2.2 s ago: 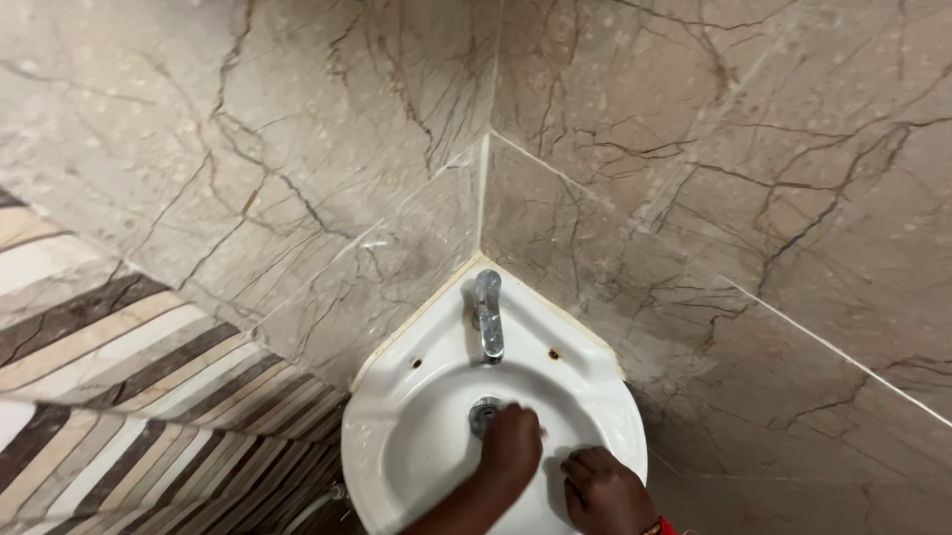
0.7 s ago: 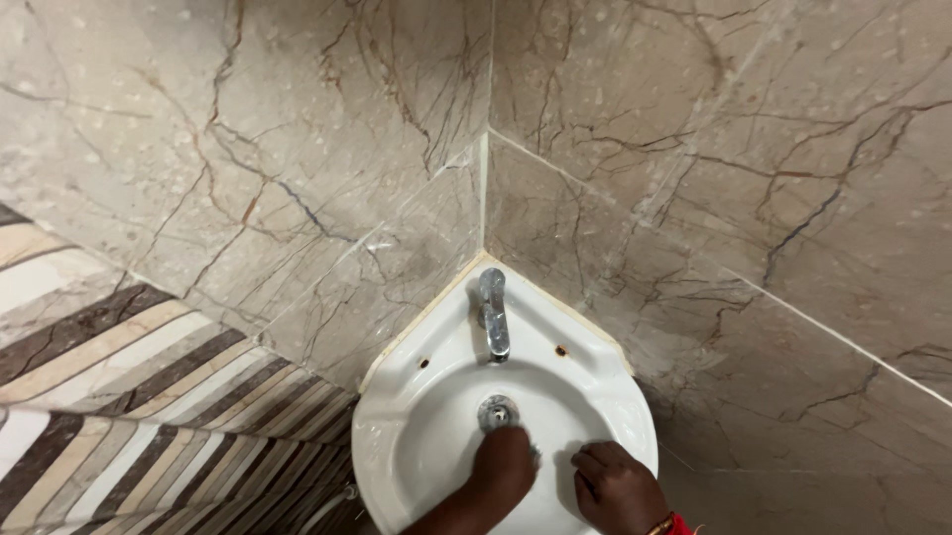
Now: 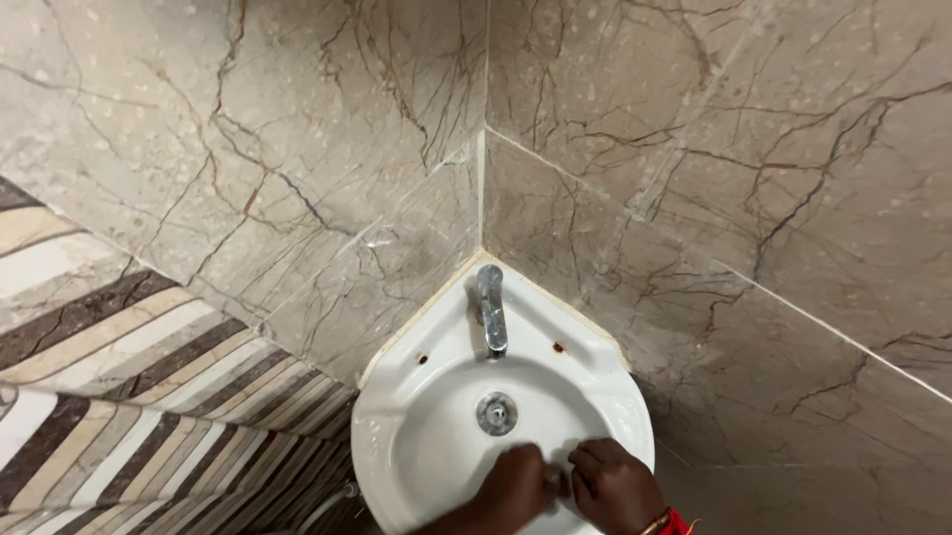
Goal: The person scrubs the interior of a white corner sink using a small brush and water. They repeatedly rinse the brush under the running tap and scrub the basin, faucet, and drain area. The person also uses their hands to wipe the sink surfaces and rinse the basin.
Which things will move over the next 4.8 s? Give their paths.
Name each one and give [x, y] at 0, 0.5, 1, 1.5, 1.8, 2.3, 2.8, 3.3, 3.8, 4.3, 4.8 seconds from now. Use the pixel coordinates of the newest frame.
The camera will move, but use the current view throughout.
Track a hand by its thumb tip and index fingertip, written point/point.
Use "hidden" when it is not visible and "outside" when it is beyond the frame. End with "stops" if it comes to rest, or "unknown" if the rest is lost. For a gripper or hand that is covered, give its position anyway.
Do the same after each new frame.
small gray steel-wool scrubber: [553, 479] [513, 392] [549, 411] [594, 436] [622, 401] [659, 456] [613, 496] [585, 442] [559, 391] [535, 344] hidden
left hand: [543, 487]/[535, 485] [505, 397]/[509, 397] [473, 437]/[468, 435] [600, 435]/[599, 425] [620, 405]/[618, 398] [653, 462]/[646, 466] [618, 512]/[618, 487] [571, 431]/[575, 417] [468, 495]/[473, 481] [437, 471]/[449, 463] [431, 474]/[440, 465]
right hand: [577, 473]/[570, 457] [578, 469]/[573, 455] [580, 468]/[577, 458] [621, 444]/[621, 420] [630, 436]/[630, 396] [662, 475]/[639, 433] [620, 528]/[612, 465] [617, 432]/[601, 394] [526, 341]/[517, 324] [553, 359]/[526, 347] [494, 358]/[480, 322]

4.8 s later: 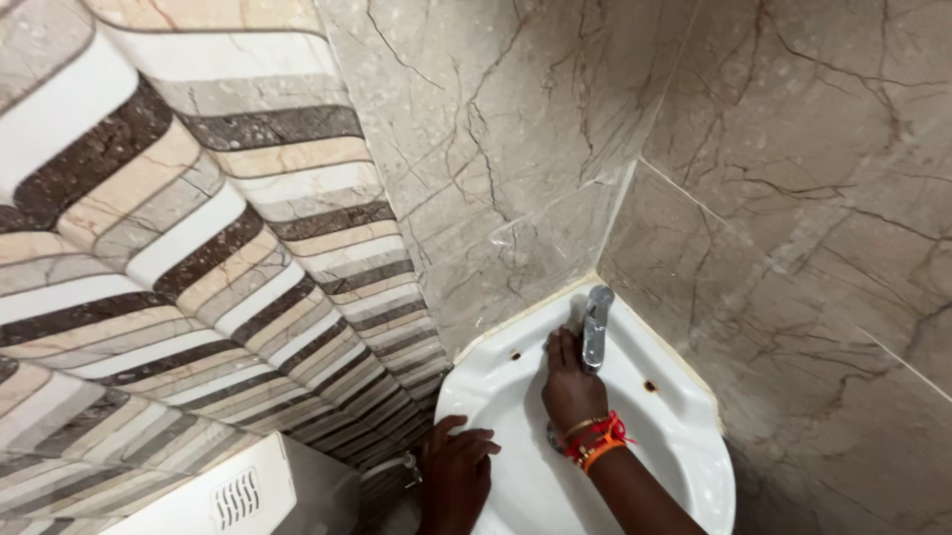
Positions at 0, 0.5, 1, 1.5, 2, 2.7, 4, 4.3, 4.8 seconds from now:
small gray steel-wool scrubber: hidden hidden hidden hidden hidden [505, 497] [575, 530] [515, 483] [612, 450]
left hand: [483, 461]/[493, 455] [477, 462]/[488, 451] [485, 458]/[424, 412] [494, 521]/[488, 479] [505, 508]/[499, 502] [493, 492]/[496, 450] [502, 477]/[513, 466] [518, 480]/[514, 455] [518, 483]/[525, 471]
right hand: [563, 370]/[558, 333] [531, 401]/[506, 367] [467, 423]/[451, 403] [517, 513]/[478, 483] [526, 505]/[504, 474] [522, 494]/[511, 480] [583, 529]/[568, 522] [515, 491]/[514, 494] [628, 473]/[625, 471]

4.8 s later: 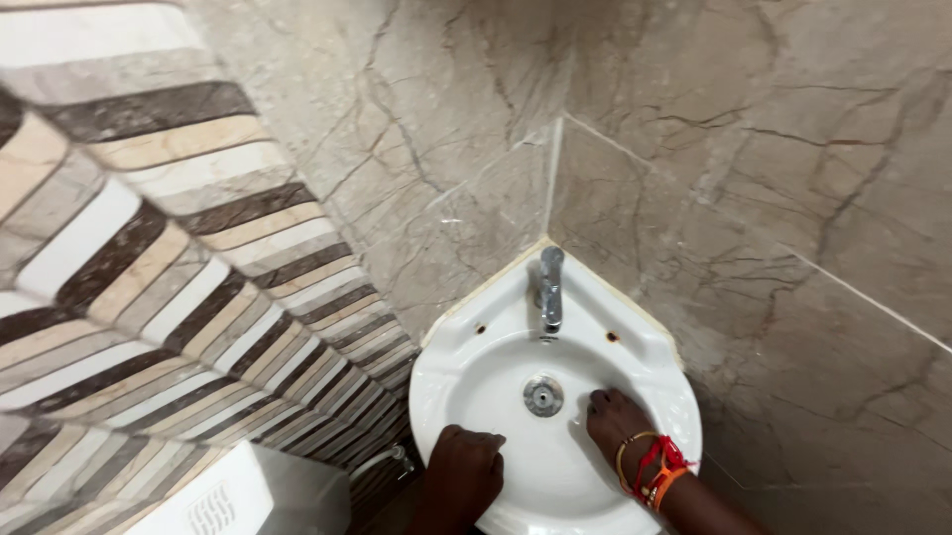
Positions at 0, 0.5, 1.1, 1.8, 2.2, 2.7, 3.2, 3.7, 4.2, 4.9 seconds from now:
small gray steel-wool scrubber: [591, 407] [470, 442] [613, 477] [649, 467] [564, 508] [632, 393] [634, 390] [560, 302] hidden hidden
left hand: [497, 453]/[503, 440] [466, 472]/[453, 420] [467, 459]/[471, 442] [471, 465]/[475, 450] [475, 468]/[478, 454] [476, 454]/[469, 432] [491, 473]/[495, 457] [495, 470]/[505, 459] [497, 474]/[504, 462] [512, 478]/[514, 469]
right hand: [608, 427]/[606, 425] [477, 476]/[463, 456] [616, 500]/[613, 489] [655, 511]/[649, 491] outside/[562, 527] [636, 425]/[620, 396] [612, 424]/[622, 379] [565, 332]/[557, 287] [572, 324]/[562, 307] [557, 277]/[555, 264]

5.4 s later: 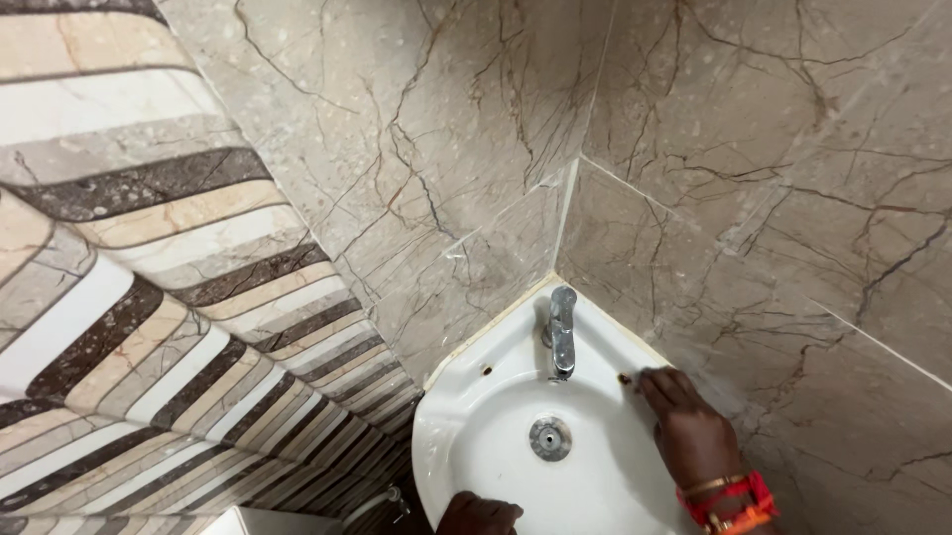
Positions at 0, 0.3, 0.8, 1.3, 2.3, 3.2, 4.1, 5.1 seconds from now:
small gray steel-wool scrubber: hidden hidden hidden hidden [607, 384] [517, 353] [517, 357] [535, 287]
left hand: [509, 526]/[512, 513] [510, 528]/[509, 519] [511, 520]/[506, 514] [511, 531]/[513, 522] [508, 531]/[517, 516] [517, 382]/[525, 345] [508, 377]/[504, 364] [545, 311]/[545, 286]
right hand: [669, 418]/[640, 377] [617, 368]/[596, 342] [663, 401]/[635, 367] [592, 379]/[577, 352] [596, 404]/[610, 391] [552, 402]/[550, 385] [652, 471]/[643, 442] [642, 470]/[634, 439]

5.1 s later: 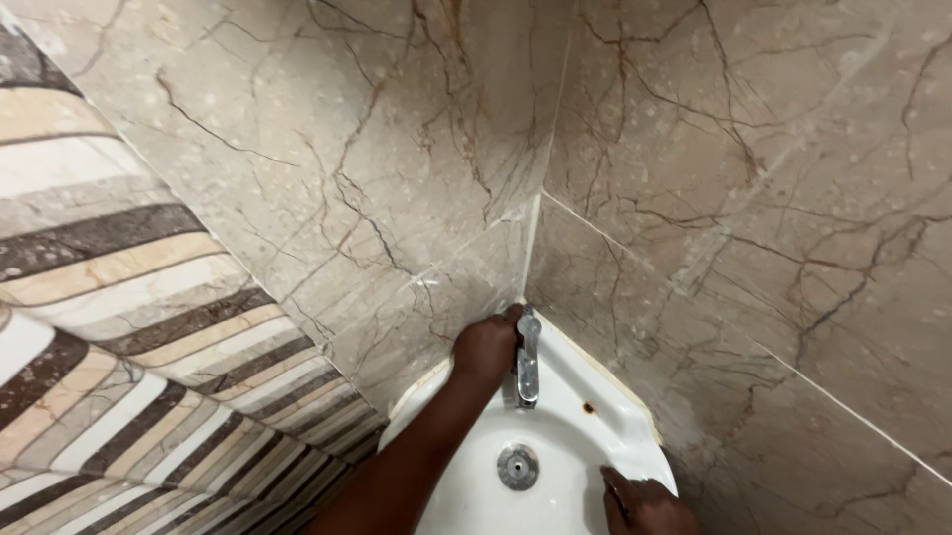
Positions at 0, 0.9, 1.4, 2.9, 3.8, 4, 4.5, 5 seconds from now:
small gray steel-wool scrubber: [506, 311] [468, 373] hidden hidden [450, 388] [497, 352] [508, 363] [452, 433]
left hand: [516, 335]/[516, 310] [457, 397]/[460, 362] [496, 353]/[505, 316] [511, 347]/[513, 341] [452, 403]/[433, 378] [496, 366]/[483, 341] [496, 386]/[504, 355] [437, 447]/[444, 411]
right hand: [612, 496]/[605, 464] [620, 502]/[614, 475] [607, 488]/[601, 464] [592, 444]/[585, 418] [564, 445]/[565, 436] stops

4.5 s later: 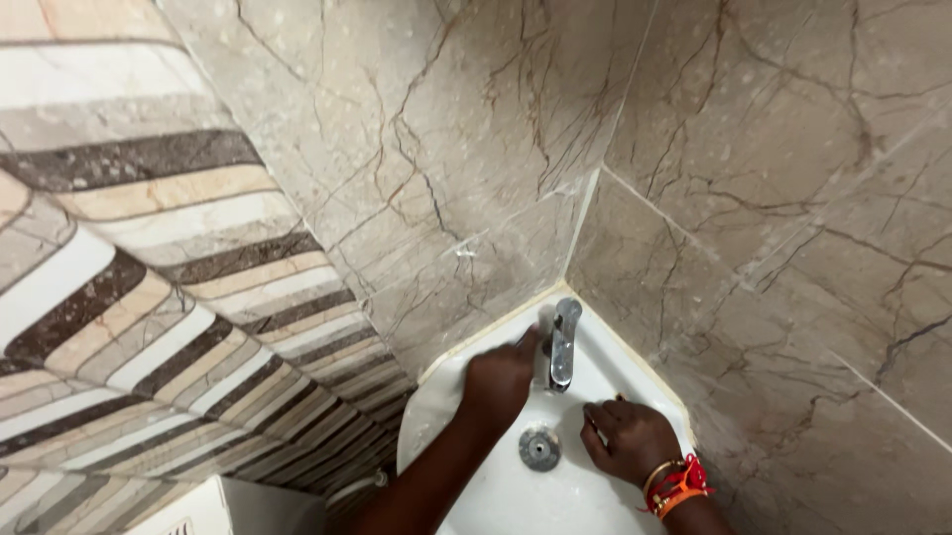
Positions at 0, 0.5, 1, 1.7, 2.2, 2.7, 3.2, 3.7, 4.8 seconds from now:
small gray steel-wool scrubber: [535, 337] [473, 400] [537, 344] [532, 360] [583, 382] [549, 383] [560, 389] hidden [581, 362]
left hand: [522, 358]/[532, 329] [457, 412]/[468, 377] [526, 365]/[534, 339] [540, 382]/[538, 364] [582, 387]/[584, 404] [561, 430]/[550, 428] [554, 408]/[562, 398] [508, 454]/[500, 456] [476, 500]/[473, 499]
right hand: [589, 423]/[590, 416] [588, 421]/[591, 415] [587, 422]/[589, 416] [588, 413]/[590, 404] [585, 411]/[591, 362] [573, 428]/[570, 385] [571, 415]/[579, 369] [587, 350]/[582, 325] [590, 381]/[583, 363]

